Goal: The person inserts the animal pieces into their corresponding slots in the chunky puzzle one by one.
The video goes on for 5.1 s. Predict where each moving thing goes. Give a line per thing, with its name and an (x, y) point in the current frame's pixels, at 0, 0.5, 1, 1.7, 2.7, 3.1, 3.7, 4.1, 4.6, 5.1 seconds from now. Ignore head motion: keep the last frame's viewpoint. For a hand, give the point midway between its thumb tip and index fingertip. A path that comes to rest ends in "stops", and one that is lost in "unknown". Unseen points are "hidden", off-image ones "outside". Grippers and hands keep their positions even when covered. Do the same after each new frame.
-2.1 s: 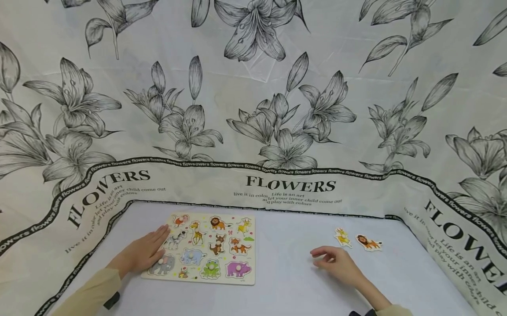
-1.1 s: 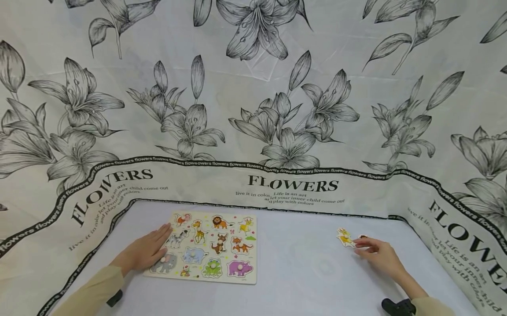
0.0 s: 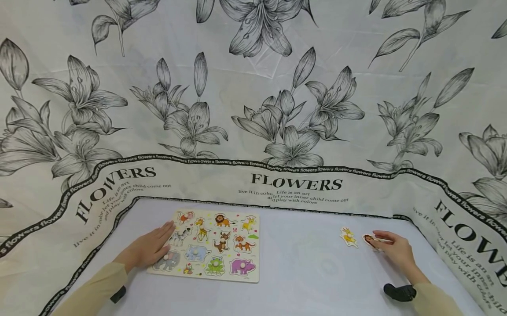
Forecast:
lion puzzle piece: (374, 241) (373, 241) (373, 241) (372, 242) (374, 242) (370, 241) (356, 241) (343, 238) (322, 235) (308, 237)
right hand: (380, 235) (381, 236) (382, 237) (383, 239) (384, 239) (380, 238) (367, 237) (354, 236) (333, 233) (319, 234)

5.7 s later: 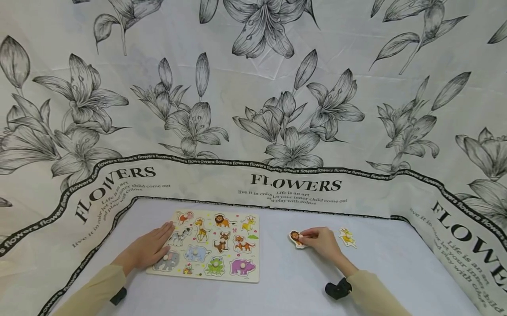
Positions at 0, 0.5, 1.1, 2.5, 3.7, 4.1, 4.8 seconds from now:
lion puzzle piece: (298, 239) (285, 239) (272, 237) (239, 227) (225, 223) stops
right hand: (308, 236) (296, 236) (282, 234) (249, 224) (233, 220) stops

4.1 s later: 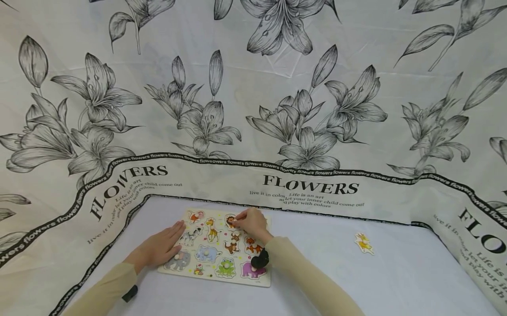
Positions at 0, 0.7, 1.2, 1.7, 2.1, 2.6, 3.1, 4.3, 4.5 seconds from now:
right hand: (242, 221) (240, 220) (241, 219) (242, 219) (242, 219) (248, 222) (266, 225) (319, 241) (329, 242)

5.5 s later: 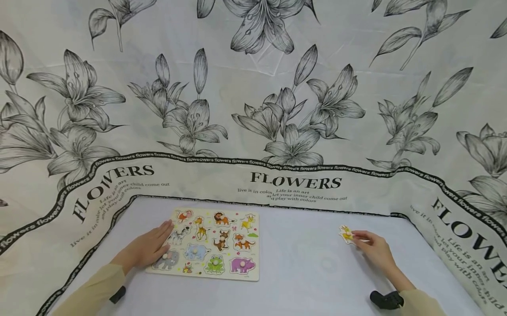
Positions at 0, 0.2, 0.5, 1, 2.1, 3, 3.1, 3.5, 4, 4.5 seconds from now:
yellow rabbit puzzle piece: (346, 234) (346, 234) (346, 234) (347, 235) (346, 235) (345, 235) (345, 234) (345, 236) (342, 236) (330, 235)
right hand: (359, 235) (360, 233) (359, 231) (356, 230) (356, 232) (355, 233) (355, 233) (355, 234) (351, 234) (339, 233)

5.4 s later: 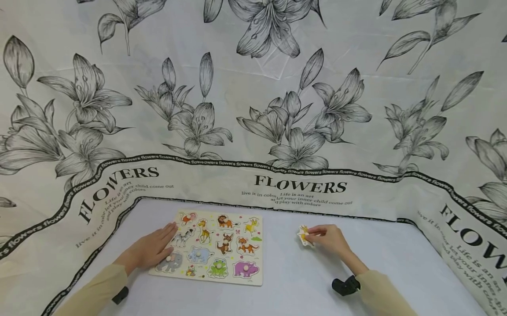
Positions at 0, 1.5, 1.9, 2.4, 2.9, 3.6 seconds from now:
yellow rabbit puzzle piece: (305, 236) (256, 229) (254, 228) stops
right hand: (314, 234) (267, 227) (262, 227) (260, 226) (259, 225) (267, 226)

